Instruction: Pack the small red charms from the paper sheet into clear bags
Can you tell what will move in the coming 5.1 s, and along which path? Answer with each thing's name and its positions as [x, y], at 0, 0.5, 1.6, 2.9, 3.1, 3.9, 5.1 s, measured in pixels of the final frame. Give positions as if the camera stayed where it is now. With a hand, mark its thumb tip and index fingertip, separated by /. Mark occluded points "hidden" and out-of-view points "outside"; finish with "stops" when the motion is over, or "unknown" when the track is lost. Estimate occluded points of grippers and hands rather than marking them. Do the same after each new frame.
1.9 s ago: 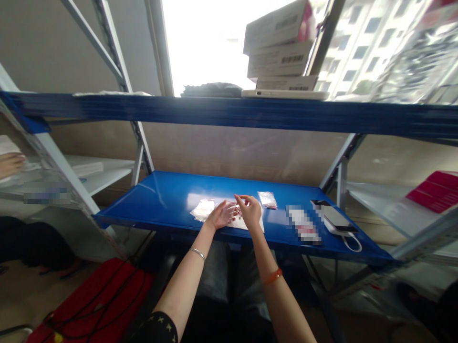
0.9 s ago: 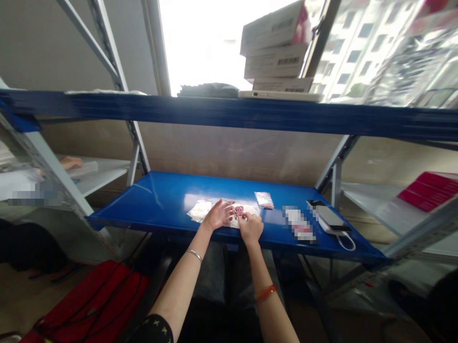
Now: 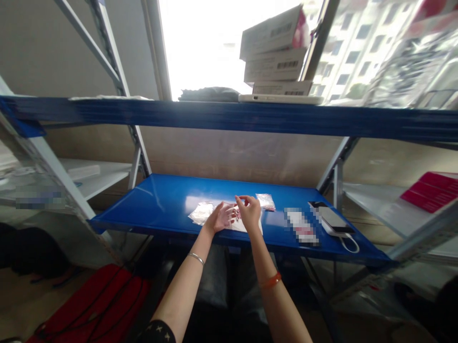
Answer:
right hand: [237, 196]/[238, 200] [242, 201]/[241, 205] [244, 216]/[245, 218] [231, 196]/[233, 201] [232, 199]/[233, 203] [254, 223]/[256, 223] [236, 203]/[235, 202]

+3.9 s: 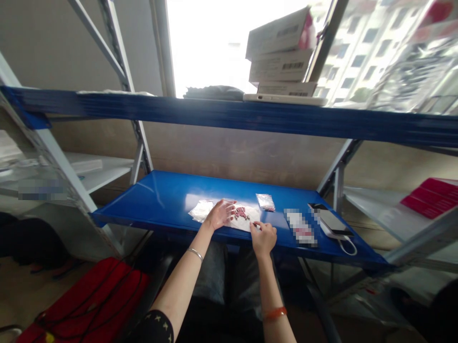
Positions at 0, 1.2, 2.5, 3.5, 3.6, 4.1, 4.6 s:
clear zip bag with red charms: [228, 212] [228, 215] [238, 222] [243, 222] stops
left hand: [224, 199]/[235, 202] [224, 199]/[237, 206] [235, 208]/[235, 211] [241, 213]/[241, 213] [241, 212]/[241, 213] [242, 212]/[242, 214] [244, 213]/[245, 214]
right hand: [254, 222]/[255, 222] [236, 201]/[235, 201] [249, 211]/[246, 213] [251, 214]/[249, 215] [251, 214]/[249, 215] [251, 214]/[249, 214] [248, 216]/[247, 214]

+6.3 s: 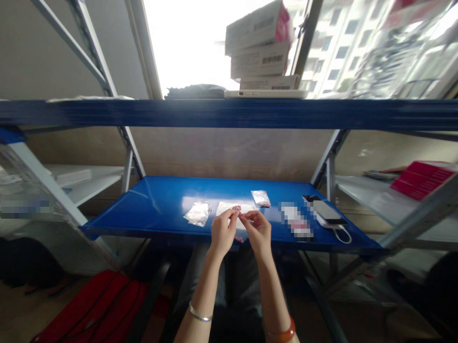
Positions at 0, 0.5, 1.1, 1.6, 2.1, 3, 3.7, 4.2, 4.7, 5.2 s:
clear zip bag with red charms: [239, 229] [243, 226] [238, 224] [252, 217] [260, 201] stops
clear zip bag: hidden hidden hidden hidden hidden hidden [195, 215] [191, 215] [190, 211] [216, 230]
left hand: [239, 213]/[242, 216] [239, 211]/[242, 215] [229, 206]/[233, 209] [231, 217]/[231, 209] [230, 227]/[231, 222] [205, 215]/[202, 208] [192, 221]/[191, 216] [187, 215]/[187, 213] [189, 208]/[187, 204] [209, 210]/[209, 205]
right hand: [240, 215]/[245, 217] [246, 216]/[251, 213] [244, 221]/[245, 205] [259, 218]/[257, 212] [269, 206]/[266, 200] [268, 203]/[272, 195] [262, 221]/[271, 213] [257, 213]/[256, 209] [232, 218]/[228, 214] [233, 228]/[229, 230]

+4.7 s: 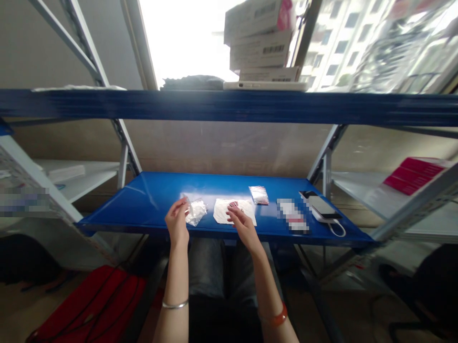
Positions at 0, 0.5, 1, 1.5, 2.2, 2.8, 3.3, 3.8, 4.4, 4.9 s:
clear zip bag: [188, 207] [214, 225] [225, 220] [229, 226] [228, 222] [225, 217] [231, 220] [230, 215] [226, 216] [213, 207]
left hand: [187, 204]/[185, 200] [207, 206]/[207, 201] [228, 218]/[229, 215] [230, 219]/[234, 218] [231, 219]/[237, 218] [222, 208]/[224, 210] [230, 213]/[234, 211] [226, 220]/[236, 204] [230, 224]/[225, 207] [207, 191]/[220, 192]
right hand: [230, 213]/[226, 209] [231, 223]/[228, 225] [235, 214]/[235, 219] [234, 216]/[233, 220] [233, 215]/[232, 221] [230, 218]/[230, 224] [234, 214]/[234, 213] [232, 219]/[235, 208] [242, 211]/[239, 207] [238, 210]/[241, 210]

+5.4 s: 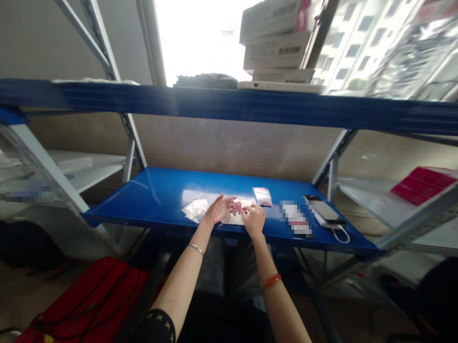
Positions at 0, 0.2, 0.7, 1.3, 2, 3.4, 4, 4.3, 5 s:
right hand: [243, 210]/[243, 210] [243, 210]/[243, 210] [246, 204]/[245, 205] [245, 195]/[242, 197] [242, 205]/[243, 206] [240, 202]/[241, 203] [243, 209]/[244, 210] [240, 211]/[242, 211] [242, 200]/[242, 202]

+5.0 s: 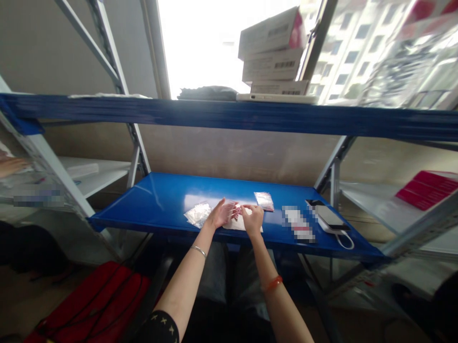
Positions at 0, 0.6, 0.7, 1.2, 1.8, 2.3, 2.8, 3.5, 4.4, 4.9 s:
right hand: [243, 204]/[243, 206] [242, 204]/[241, 205] [241, 209]/[241, 210] [240, 213]/[240, 214] [235, 214]/[237, 217] [235, 215]/[235, 215] [243, 205]/[243, 208] [240, 212]/[241, 211] [235, 197]/[234, 198] [239, 208]/[235, 207]

